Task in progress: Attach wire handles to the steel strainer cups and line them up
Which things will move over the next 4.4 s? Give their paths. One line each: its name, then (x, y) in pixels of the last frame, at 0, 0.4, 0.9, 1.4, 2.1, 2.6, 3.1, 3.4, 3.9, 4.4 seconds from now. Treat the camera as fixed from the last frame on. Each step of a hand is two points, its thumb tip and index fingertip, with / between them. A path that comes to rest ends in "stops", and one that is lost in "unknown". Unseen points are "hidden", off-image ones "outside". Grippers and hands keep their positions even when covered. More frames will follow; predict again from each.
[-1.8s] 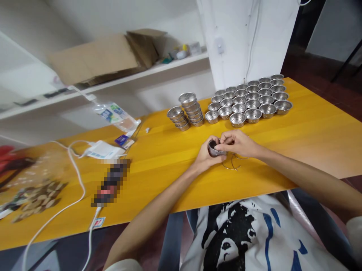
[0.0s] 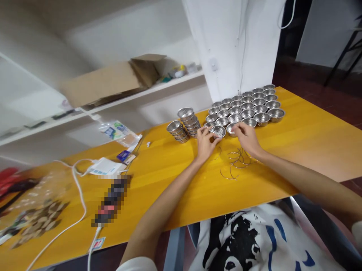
steel strainer cup: (174, 126) (174, 126) (174, 126) (174, 126) (173, 127) (163, 125) (172, 127) (181, 131) (215, 155) (216, 156)
curved wire handle: hidden hidden hidden hidden hidden hidden (222, 149) (223, 145) (218, 161) (219, 160)
left hand: (222, 137)/(219, 138) (221, 136)/(218, 131) (221, 135)/(220, 133) (225, 138)/(220, 130) (179, 130)/(174, 126) (174, 125)/(167, 129) (178, 126)/(172, 132) (190, 135)/(171, 126) (226, 163)/(214, 144) (227, 162)/(215, 145)
right hand: (233, 128)/(231, 134) (235, 137)/(234, 138) (235, 139)/(234, 139) (233, 140)/(233, 141) (229, 148)/(226, 151) (224, 140)/(220, 142) (222, 146)/(219, 147) (222, 142)/(218, 141) (219, 145)/(217, 146) (220, 144)/(218, 145)

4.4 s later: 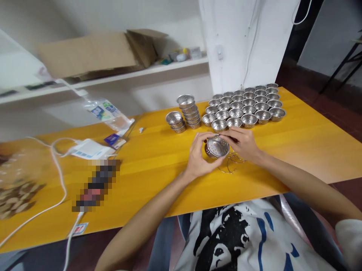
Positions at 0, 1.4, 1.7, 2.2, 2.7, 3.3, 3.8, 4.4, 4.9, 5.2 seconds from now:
steel strainer cup: (217, 148) (221, 149) (224, 152) (215, 149) (217, 151) (215, 152) (215, 151) (216, 143) (204, 129) (205, 129)
curved wire handle: (218, 153) (222, 155) (224, 152) (215, 148) (216, 150) (214, 151) (214, 151) (215, 143) hidden hidden
left hand: (225, 155)/(216, 137) (224, 160)/(216, 138) (229, 162)/(224, 146) (225, 157)/(218, 143) (231, 162)/(219, 149) (227, 163)/(216, 151) (228, 162)/(215, 151) (223, 155)/(212, 144) (206, 135)/(199, 135) (205, 135)/(201, 135)
right hand: (221, 136)/(218, 138) (221, 136)/(219, 139) (218, 137)/(217, 137) (215, 149)/(213, 143) (214, 153)/(222, 149) (214, 155)/(223, 151) (213, 155)/(222, 151) (219, 145)/(219, 134) (226, 136)/(223, 134) (221, 148)/(215, 147)

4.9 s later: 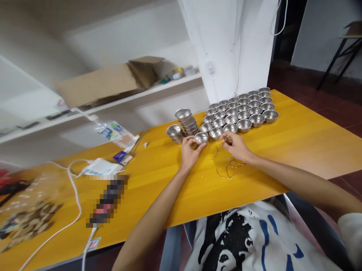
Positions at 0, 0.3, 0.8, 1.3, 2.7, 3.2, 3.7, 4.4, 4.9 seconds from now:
steel strainer cup: (174, 131) (174, 131) (174, 131) (172, 131) (210, 153) (211, 152) (207, 153) (202, 157) (209, 155)
curved wire handle: hidden hidden hidden hidden (217, 153) (216, 156) (214, 153) (207, 155) (214, 153)
left hand: (204, 143)/(199, 144) (204, 143)/(200, 144) (204, 141)/(196, 136) (176, 135)/(173, 136) (224, 161)/(210, 144) (224, 162)/(210, 144) (223, 160)/(217, 144) (221, 163)/(213, 150) (223, 159)/(215, 144)
right hand: (223, 143)/(220, 141) (220, 154)/(214, 153) (219, 162)/(220, 162) (216, 162)/(217, 162) (220, 138)/(217, 140) (219, 140)/(217, 143) (217, 140)/(211, 143) (208, 159)/(219, 155) (213, 150)/(217, 146)

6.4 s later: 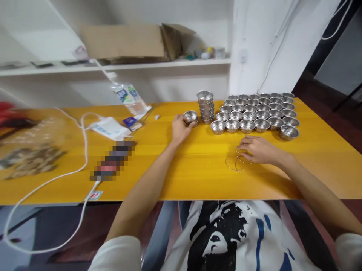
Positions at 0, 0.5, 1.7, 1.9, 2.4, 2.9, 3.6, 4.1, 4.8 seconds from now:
steel strainer cup: (190, 117) (186, 109) (239, 148) (236, 147) (233, 146) (233, 146) (238, 142) (253, 141) (273, 133)
curved wire handle: hidden (243, 144) (237, 149) (233, 148) (230, 147) (230, 147) (233, 142) hidden hidden
left hand: (194, 123)/(189, 122) (195, 116)/(186, 117) (239, 159)/(242, 143) (238, 158)/(238, 143) (237, 159)/(230, 147) (236, 160)/(229, 148) (240, 153)/(229, 146) (240, 155)/(241, 138) (237, 155)/(241, 145)
right hand: (243, 153)/(239, 153) (244, 142)/(242, 144) (240, 139)/(234, 142) (237, 148)/(234, 146) (233, 150)/(241, 151) (232, 151)/(239, 153) (237, 143)/(239, 139) (253, 133)/(253, 133) (275, 126)/(273, 127)

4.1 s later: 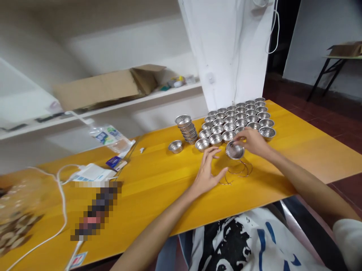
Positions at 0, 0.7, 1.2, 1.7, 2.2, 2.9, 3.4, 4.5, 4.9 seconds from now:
steel strainer cup: (235, 151) (254, 137) stops
steel strainer cup: (176, 147) (176, 147) (176, 147) (176, 146) (199, 147) (222, 162) (223, 165) (217, 164) (216, 164)
curved wire handle: hidden hidden hidden hidden (226, 148) (221, 167) (224, 167) (217, 163) (216, 163)
left hand: (227, 168)/(222, 151) (224, 168)/(225, 157) (191, 147)/(190, 143) (182, 149)/(178, 152) (206, 153)/(192, 142) (227, 172)/(219, 153) (228, 174)/(224, 158) (223, 170)/(220, 155) (230, 171)/(217, 162)
right hand: (235, 143)/(235, 142) (255, 130)/(253, 131) (241, 135)/(239, 135) (234, 155)/(233, 159) (227, 145)/(222, 147) (224, 153)/(219, 155) (225, 153)/(221, 157) (220, 160)/(215, 159) (218, 165)/(222, 162)

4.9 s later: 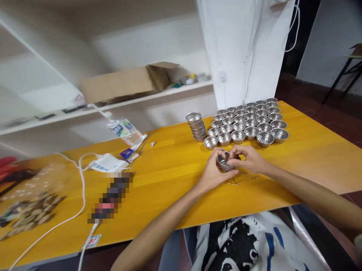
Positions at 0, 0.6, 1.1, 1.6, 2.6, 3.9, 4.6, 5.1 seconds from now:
steel strainer cup: (225, 162) (224, 163) (224, 156) (244, 148) (250, 144) stops
steel strainer cup: (193, 117) (193, 117) (193, 117) (193, 117) (193, 117) (184, 116) (215, 154) (216, 155)
left hand: (238, 170)/(225, 160) (233, 171)/(221, 162) (232, 164)/(221, 159) (233, 164)/(227, 147) (245, 184)/(248, 175) (194, 124)/(187, 128) (222, 161)/(210, 155) (223, 163)/(213, 151)
right hand: (227, 163)/(230, 161) (226, 165)/(232, 164) (230, 154)/(227, 147) (247, 141)/(244, 140) (252, 137)/(252, 139) (240, 172)/(231, 167) (237, 165)/(234, 162) (239, 159)/(234, 160)

